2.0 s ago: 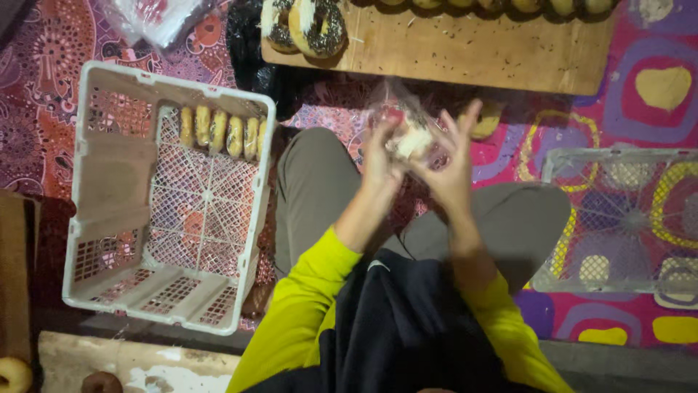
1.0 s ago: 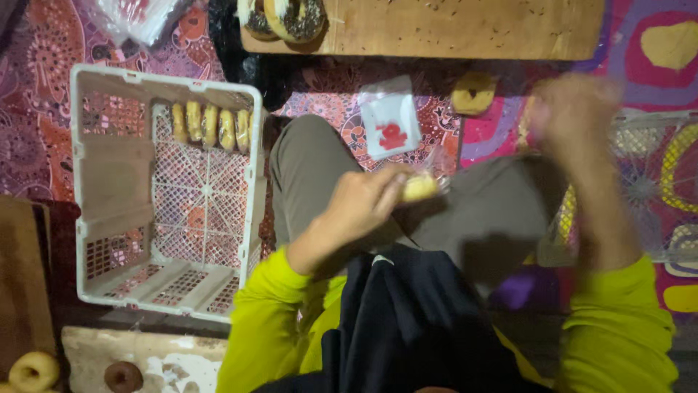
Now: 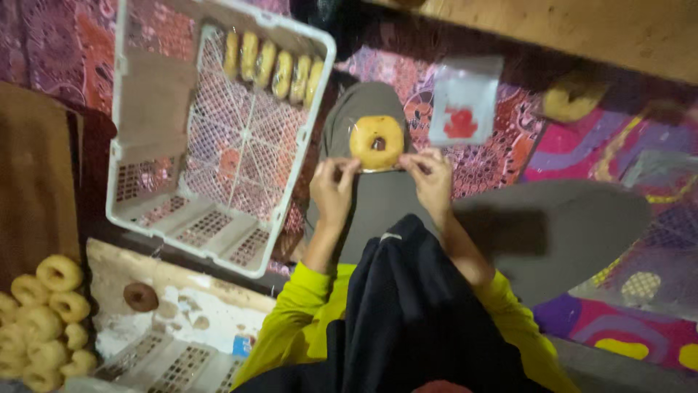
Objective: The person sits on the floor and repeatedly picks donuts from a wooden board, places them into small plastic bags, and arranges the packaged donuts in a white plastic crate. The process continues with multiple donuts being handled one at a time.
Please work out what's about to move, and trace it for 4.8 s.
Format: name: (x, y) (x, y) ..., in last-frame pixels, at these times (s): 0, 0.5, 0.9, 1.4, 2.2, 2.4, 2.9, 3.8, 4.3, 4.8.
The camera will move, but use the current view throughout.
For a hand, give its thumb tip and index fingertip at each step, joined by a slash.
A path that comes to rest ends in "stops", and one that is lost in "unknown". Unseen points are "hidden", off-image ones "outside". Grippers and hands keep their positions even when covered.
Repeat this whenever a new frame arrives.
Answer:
sprinkled donut: (377, 142) (509, 102) (580, 96) stops
clear plastic bag with red logo: (377, 145) (509, 102) (580, 96) stops
sprinkled donut: outside outside outside outside outside outside (499, 124) (514, 257) (468, 239) (383, 149)
clear plastic bag with red logo: hidden hidden (459, 91) (420, 108) (370, 60) (392, 47) (493, 95) (516, 247) (464, 239) (383, 151)
left hand: (358, 164)/(353, 164) (445, 155)/(419, 110) (434, 109)/(438, 71) (400, 83)/(403, 80) (344, 45)/(365, 36) (362, 31)/(386, 19) (478, 97)/(486, 89) (505, 218)/(518, 214) (465, 186)/(483, 185) (362, 167)/(357, 167)
right hand: (405, 161)/(406, 160) (525, 107)/(539, 104) (461, 92)/(463, 79) (409, 148)/(409, 113) (453, 9)/outside (466, 35)/outside (473, 146)/(616, 94) (578, 210)/(600, 195) (481, 216)/(475, 202) (406, 155)/(409, 159)

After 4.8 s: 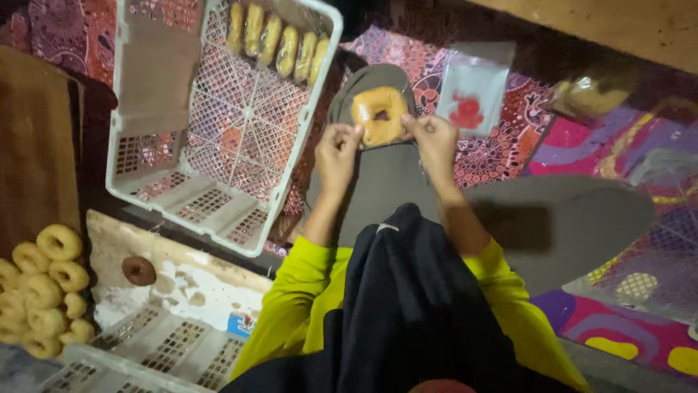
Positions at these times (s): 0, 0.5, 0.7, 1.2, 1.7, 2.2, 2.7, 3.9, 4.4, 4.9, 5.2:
bagged donut: hidden hidden (572, 89) (572, 89) (572, 89) (592, 86) (326, 66) (303, 95) stops
sprinkled donut: (594, 94) (544, 110) (523, 117) (187, 2) (219, 1) stops
clear plastic bag with red logo: (594, 94) (544, 110) (523, 117) (187, 2) (219, 1) stops
sprinkled donut: (380, 115) (598, 74) (532, 91) outside outside stops
clear plastic bag with red logo: (380, 118) (596, 75) (531, 91) outside outside stops
clear plastic bag with red logo: hidden hidden hidden hidden hidden hidden hidden (471, 72) (453, 78) (325, 38) (350, 32)
left hand: (357, 132)/(352, 133) (592, 60)/(580, 48) (537, 114)/(503, 69) (199, 9)/outside outside (596, 78)/(581, 54) (332, 89)/(293, 48) (451, 103)/(466, 44) (440, 50)/(396, 9) (279, 18)/outside (310, 9)/outside
right hand: (403, 124)/(406, 129) (620, 79)/(641, 73) (557, 113)/(575, 100) (468, 124)/(453, 125) (528, 142)/(514, 139) (582, 88)/(618, 90) (610, 69)/(615, 72) (471, 75)/(482, 57) (447, 61)/(447, 44) outside outside

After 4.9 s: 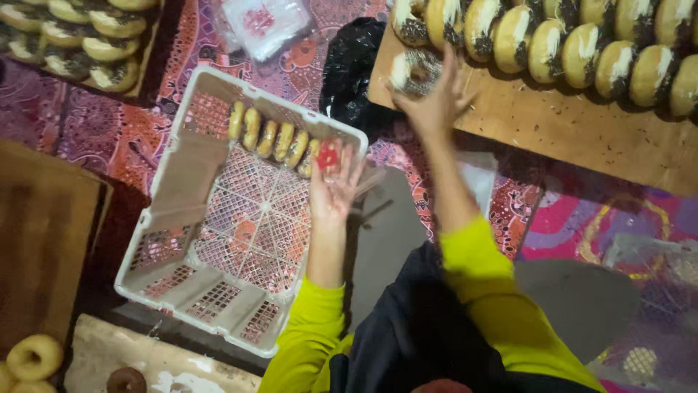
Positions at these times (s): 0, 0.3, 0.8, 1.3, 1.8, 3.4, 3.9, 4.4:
sprinkled donut: (416, 74) (494, 103) (488, 195) (520, 232) (554, 312) (500, 223) (558, 226) (558, 226)
clear plastic bag with red logo: (344, 171) (368, 169) (438, 161) (527, 235) (566, 313) (501, 223) (558, 226) (558, 226)
left hand: (308, 160)/(328, 144) (338, 156)/(357, 142) (398, 158)/(420, 157) (493, 205)/(502, 194) (541, 275)/(551, 260) (445, 251)/(439, 222) (454, 203)/(471, 175) (458, 182)/(468, 182)
right hand: (391, 97)/(454, 43) (464, 146)/(539, 105) (479, 223)/(584, 187) (533, 266)/(651, 254) (599, 280)/(589, 280) (501, 234)/(508, 222) (467, 207)/(469, 201) (651, 207)/(656, 196)

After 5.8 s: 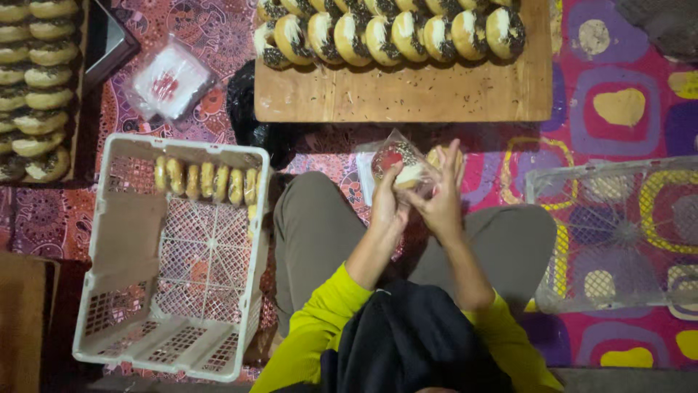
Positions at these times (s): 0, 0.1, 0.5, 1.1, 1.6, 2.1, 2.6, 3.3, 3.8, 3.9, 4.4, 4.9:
sprinkled donut: (401, 169) (395, 175) (399, 229) (393, 260) (323, 223) (432, 167) (449, 159) stops
clear plastic bag with red logo: (397, 162) (391, 168) (399, 220) (393, 259) (324, 223) (432, 167) (449, 159) stops
sprinkled donut: (505, 33) (505, 33) (505, 33) (505, 33) (505, 33) (505, 33) (505, 33) (496, 34) (503, 75) (507, 73) (456, 127) (399, 159)
clear plastic bag with red logo: hidden hidden hidden hidden hidden hidden (379, 181) (343, 199) (332, 211) (342, 203) (385, 156) (401, 158)
left hand: (392, 166)/(397, 163) (389, 165)/(399, 163) (384, 194)/(394, 186) (399, 242)/(416, 227) (307, 239)/(306, 238) (363, 207)/(362, 189) (368, 210)/(363, 170) (324, 184)/(339, 179) (321, 193)/(337, 187) (330, 187)/(345, 183) (368, 144)/(387, 141) (394, 166)/(395, 158)
right hand: (404, 196)/(459, 148) (409, 198)/(439, 162) (417, 194)/(414, 184) (414, 257)/(400, 227) (349, 226)/(346, 224) (436, 174)/(444, 168) (366, 185)/(367, 177) (481, 53)/(537, 44) (495, 114)/(552, 77) (483, 119)/(553, 93) (443, 166)/(529, 116) (400, 197)/(465, 145)

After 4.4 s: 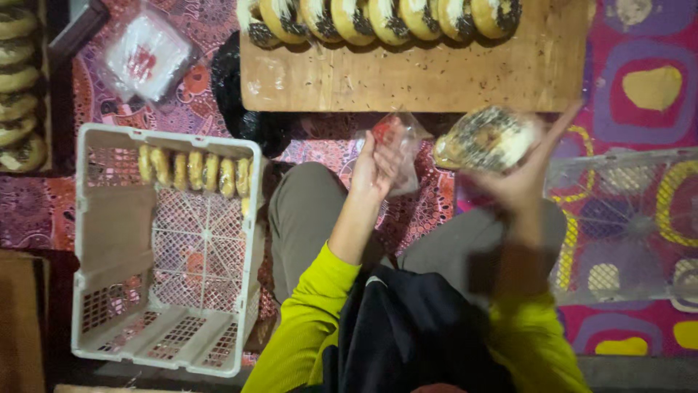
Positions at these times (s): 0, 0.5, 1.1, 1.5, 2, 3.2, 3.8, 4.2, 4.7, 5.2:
sprinkled donut: (456, 146) (456, 146) (456, 146) (456, 146) hidden (441, 153) (203, 235) (241, 206) (238, 220) (238, 220)
clear plastic bag with red logo: (456, 146) (456, 146) (456, 146) (456, 146) hidden (441, 153) (203, 235) (241, 206) (238, 220) (238, 220)
sprinkled donut: (447, 152) (447, 152) (447, 152) (447, 152) (447, 152) (444, 149) (178, 239) (201, 227) (223, 216) (223, 216)
clear plastic bag with red logo: (447, 152) (447, 152) (447, 152) (447, 152) (447, 152) (444, 149) (178, 239) (201, 227) (223, 216) (223, 216)
sprinkled donut: (491, 140) (414, 174) (412, 255) (416, 304) (359, 255) (448, 144) (175, 238) (213, 225) (210, 220) (210, 220)
clear plastic bag with red logo: (393, 140) (415, 143) (410, 213) (420, 265) (368, 240) (449, 144) (180, 235) (216, 224) (210, 220) (210, 220)
clear plastic bag with red logo: hidden hidden hidden hidden hidden hidden hidden hidden (389, 161) (345, 148)
left hand: (373, 125)/(396, 122) (404, 159)/(405, 147) (391, 216)/(405, 213) (403, 287)/(414, 281) (328, 231)/(334, 231) (454, 163)/(442, 148) (205, 246)/(148, 238) (235, 201)/(204, 189) (373, 179)/(374, 142) (323, 138)/(335, 142)
right hand: (463, 164)/(580, 107) (411, 200)/(494, 143) (424, 230)/(414, 215) (480, 214)/(480, 191) (375, 221)/(368, 222) (456, 150)/(473, 136) (395, 203)/(387, 207) (502, 185)/(496, 191) (377, 170)/(381, 161) (481, 62)/(488, 49)

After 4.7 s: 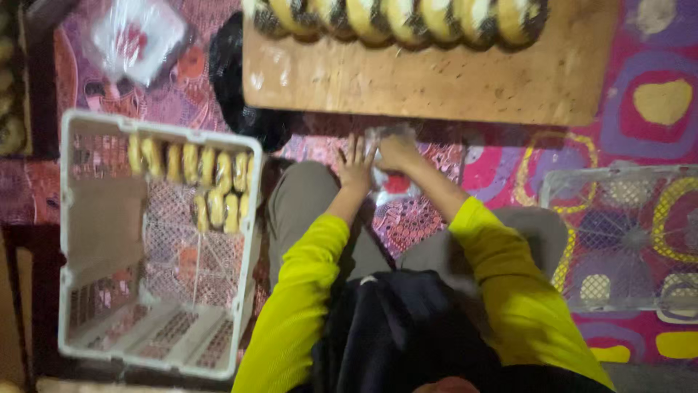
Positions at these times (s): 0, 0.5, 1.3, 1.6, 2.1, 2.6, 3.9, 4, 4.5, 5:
sprinkled donut: (520, 19) (520, 19) (480, 133) (431, 186) (420, 185) (427, 222) (319, 209) (313, 200) (451, 163) (456, 161)
clear plastic bag with red logo: (390, 156) (347, 145) (388, 141) (391, 147) (414, 170) (425, 213) (321, 211) (315, 202) (451, 163) (456, 161)
clear plastic bag with red logo: hidden hidden hidden hidden hidden hidden (379, 181) (379, 181) (379, 181) (387, 165)
left hand: (375, 174)/(377, 136) (325, 131)/(338, 136) (352, 133)/(377, 121) (385, 160)/(369, 145) (410, 181)/(411, 169) (406, 208)/(411, 191) (297, 236)/(292, 233) (290, 231)/(288, 231) (382, 197)/(362, 165) (369, 178)/(368, 144)
right hand: (378, 165)/(382, 155) (503, 62)/(509, 47) (467, 156)/(569, 105) (432, 207)/(517, 169) (414, 219)/(503, 172) (437, 207)/(433, 201) (344, 218)/(340, 215) (342, 212)/(341, 211) (450, 159)/(464, 148) (381, 177)/(389, 173)

